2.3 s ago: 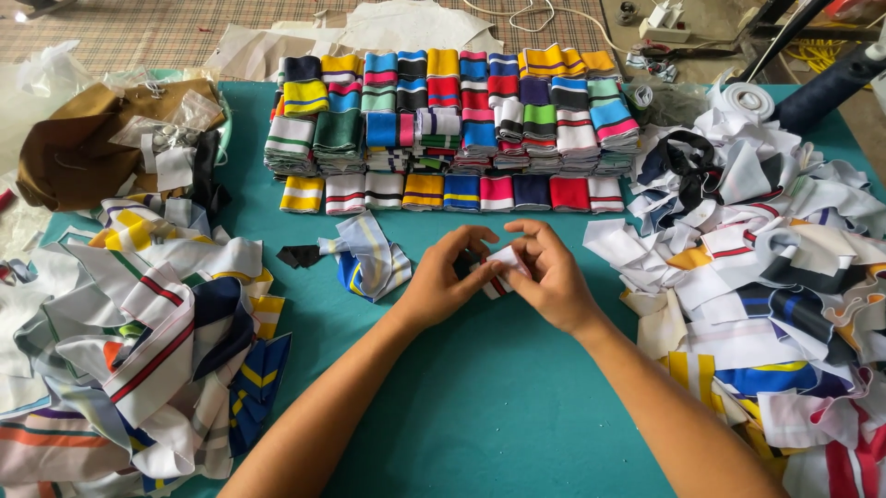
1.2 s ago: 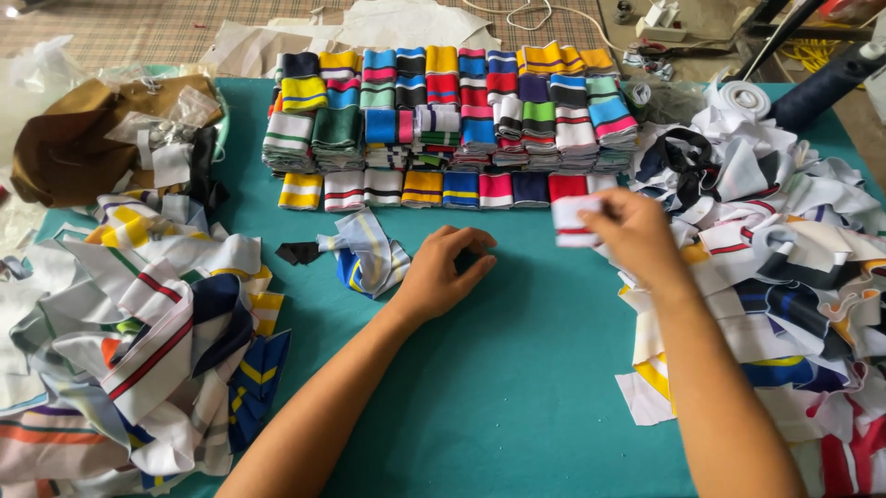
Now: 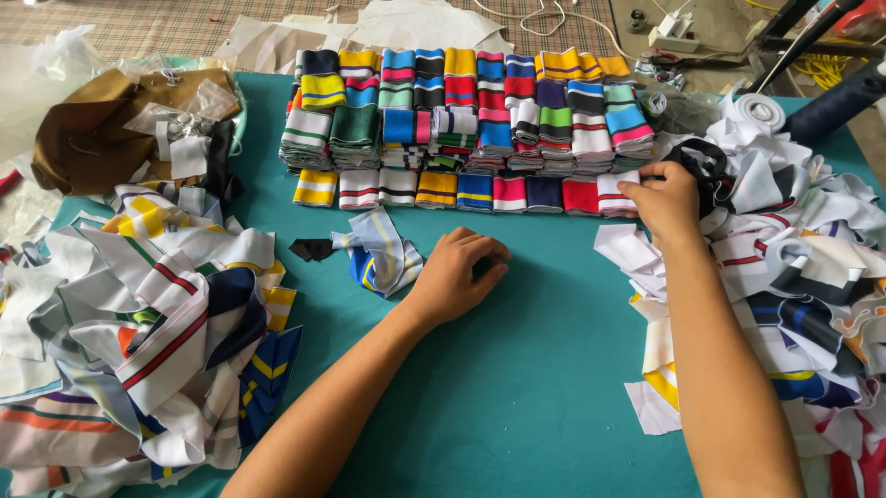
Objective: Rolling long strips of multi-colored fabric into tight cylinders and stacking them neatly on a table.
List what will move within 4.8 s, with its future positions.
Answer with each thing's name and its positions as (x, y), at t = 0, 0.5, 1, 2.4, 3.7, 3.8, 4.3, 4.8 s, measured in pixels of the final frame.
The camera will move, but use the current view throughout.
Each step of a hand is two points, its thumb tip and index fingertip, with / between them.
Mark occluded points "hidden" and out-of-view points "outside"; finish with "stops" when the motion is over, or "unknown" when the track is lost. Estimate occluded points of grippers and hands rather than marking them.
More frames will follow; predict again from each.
blue fabric strip with yellow stripe: (379, 253) (379, 253) (379, 253) (379, 253) (379, 253) (379, 253) (479, 297) (247, 264)
light blue fabric strip with white stripe: hidden hidden hidden hidden (634, 188) (642, 199) (652, 251) (631, 254)
left hand: (502, 269)/(506, 259) (502, 269)/(507, 260) (502, 269)/(505, 261) (331, 240)/(327, 218) (487, 270)/(482, 251) (476, 287)/(477, 264) (457, 293)/(476, 296) (256, 261)/(230, 247)
right hand: (618, 183)/(639, 172) (630, 190)/(639, 179) (613, 201)/(619, 183) (574, 269)/(571, 228) (781, 134)/(787, 130) outside/(869, 126) (750, 174)/(742, 174) (719, 188)/(709, 184)

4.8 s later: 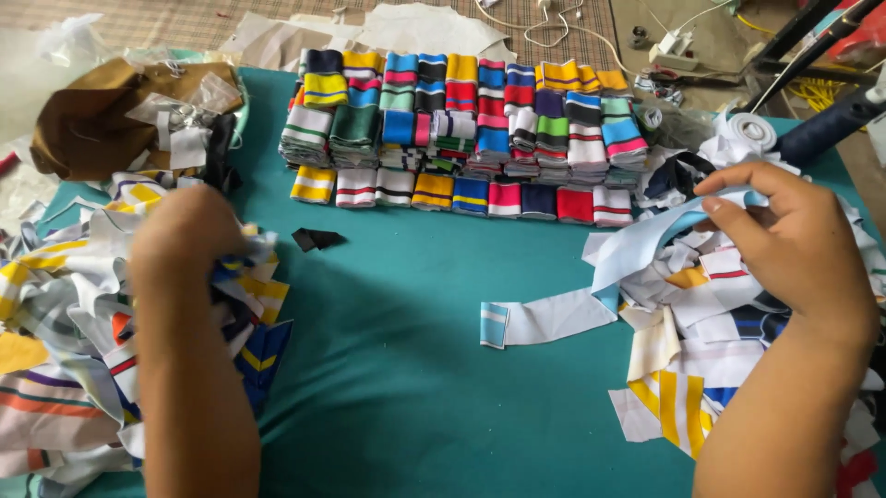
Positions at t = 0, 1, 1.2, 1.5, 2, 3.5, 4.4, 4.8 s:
blue fabric strip with yellow stripe: (244, 255) (279, 226) (279, 226) (238, 215) (250, 215) stops
light blue fabric strip with white stripe: (623, 260) (570, 279) (558, 255) (547, 255) (513, 289) (480, 335) stops
left hand: (253, 252)/(228, 237) (526, 373)/(508, 365) (463, 330)/(478, 303) (307, 232)/(296, 244) (488, 319)/(516, 225) (498, 249)/(492, 261) (497, 256)/(498, 255) (499, 260)/(499, 253)
right hand: (710, 199)/(701, 195) (601, 246)/(595, 223) (625, 217)/(625, 195) (625, 223)/(623, 199) (550, 273)/(543, 263) (512, 264)/(508, 258) (510, 261)/(501, 266) (510, 256)/(498, 255)

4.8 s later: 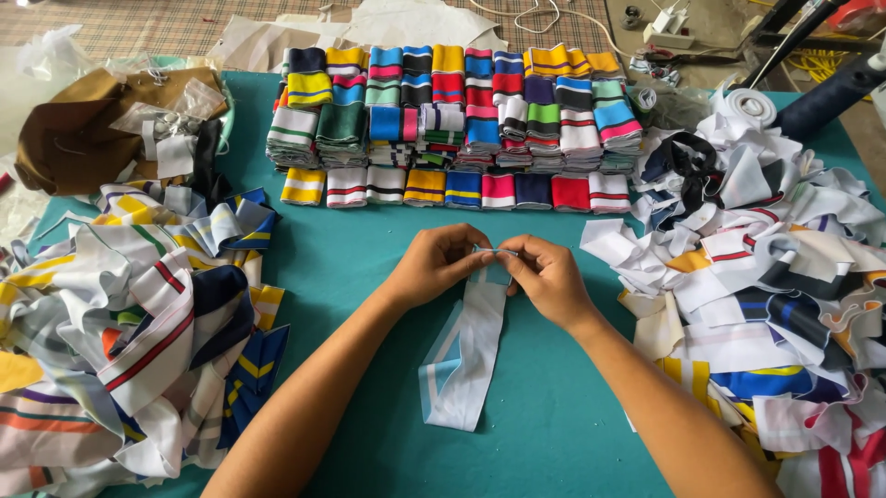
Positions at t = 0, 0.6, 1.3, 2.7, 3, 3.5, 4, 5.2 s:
light blue fabric strip with white stripe: (473, 336) (476, 319) (475, 321) (471, 317) (471, 317) (476, 303) (470, 307) (481, 287)
left hand: (491, 257)/(491, 250) (487, 256)/(489, 250) (480, 259)/(493, 261) (489, 256)/(491, 252) (487, 253)/(489, 248) (488, 252)/(488, 251) (475, 246)/(489, 248) (501, 260)/(498, 254)

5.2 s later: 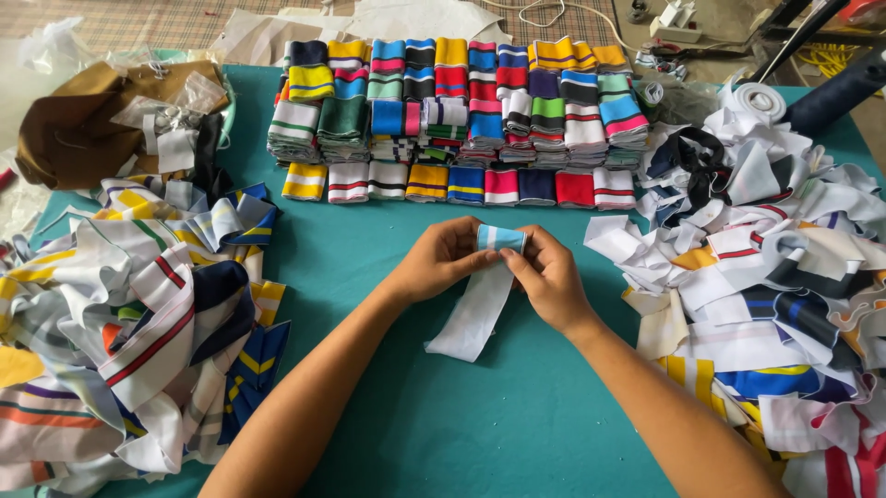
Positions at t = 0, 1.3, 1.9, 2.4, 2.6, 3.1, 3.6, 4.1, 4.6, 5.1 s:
left hand: (505, 256)/(501, 251) (476, 249)/(494, 254) (493, 256)/(497, 244) (491, 259)/(496, 242) (492, 258)/(497, 242) (501, 267)/(497, 262) (505, 259)/(500, 257) (482, 239)/(498, 252) (498, 253)/(500, 238) (498, 263)/(498, 258)
right hand: (508, 251)/(504, 251) (515, 266)/(499, 262) (516, 255)/(504, 242) (509, 266)/(500, 245) (509, 263)/(498, 245) (512, 255)/(512, 248) (508, 254)/(506, 256) (522, 263)/(504, 256) (485, 272)/(496, 219) (513, 249)/(508, 246)

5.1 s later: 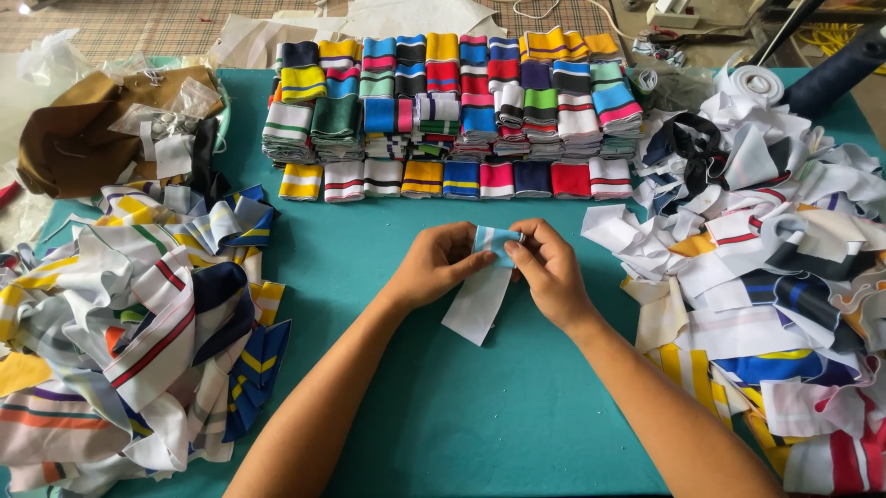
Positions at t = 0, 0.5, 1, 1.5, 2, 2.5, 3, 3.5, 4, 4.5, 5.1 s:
light blue fabric strip with white stripe: (487, 271) (491, 259) (488, 262) (497, 257) (480, 254) (493, 252) (499, 251) (497, 253) (499, 248) (494, 269) (498, 256)
left hand: (494, 258)/(494, 253) (499, 250)/(499, 246) (480, 225)/(492, 225) (491, 232)/(489, 219) (458, 215)/(458, 207) (497, 247)/(506, 225) (501, 261)/(507, 248) (495, 255)/(500, 242) (491, 248)/(498, 244) (479, 233)/(497, 245) (501, 253)/(498, 226)
right hand: (509, 243)/(504, 241) (506, 244)/(502, 249) (522, 244)/(502, 222) (488, 267)/(488, 224) (499, 333)/(467, 331) (507, 250)/(505, 234) (510, 244)/(508, 245) (507, 254)/(505, 251) (512, 252)/(508, 245) stops

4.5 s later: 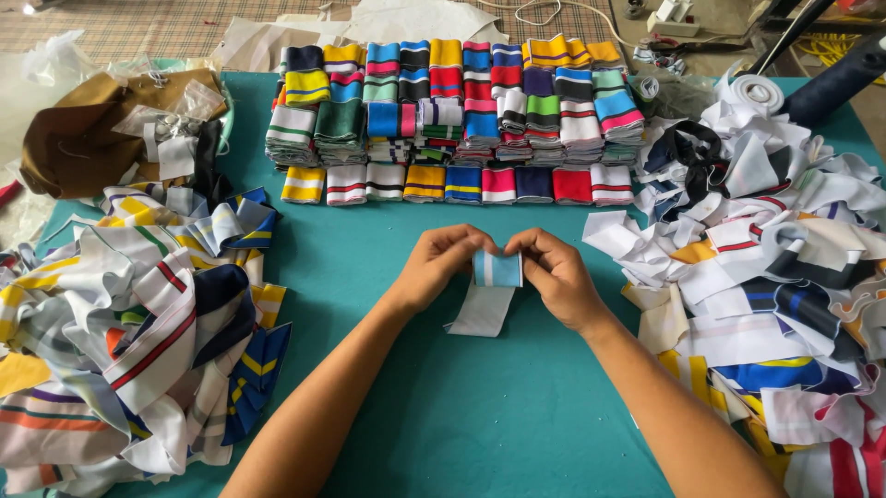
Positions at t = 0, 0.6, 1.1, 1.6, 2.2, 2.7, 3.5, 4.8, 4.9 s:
light blue fabric strip with white stripe: (496, 274) (499, 261) (501, 255) (501, 246) (502, 245) (504, 255) (502, 246) (503, 265) (505, 265)
left hand: (481, 238)/(499, 249) (502, 257)/(500, 231) (500, 247)/(501, 243) (501, 247)/(503, 237) (504, 265)/(503, 250) (492, 253)/(498, 247) (500, 250)/(499, 229) (491, 245)/(506, 246) (504, 260)/(512, 247)
right hand: (520, 257)/(504, 251) (515, 252)/(508, 255) (510, 252)/(506, 259) (514, 250)/(509, 250) (511, 253)/(506, 248) (514, 256)/(509, 250) (512, 253)/(515, 204) (532, 249)/(513, 242) (525, 253)/(513, 244)

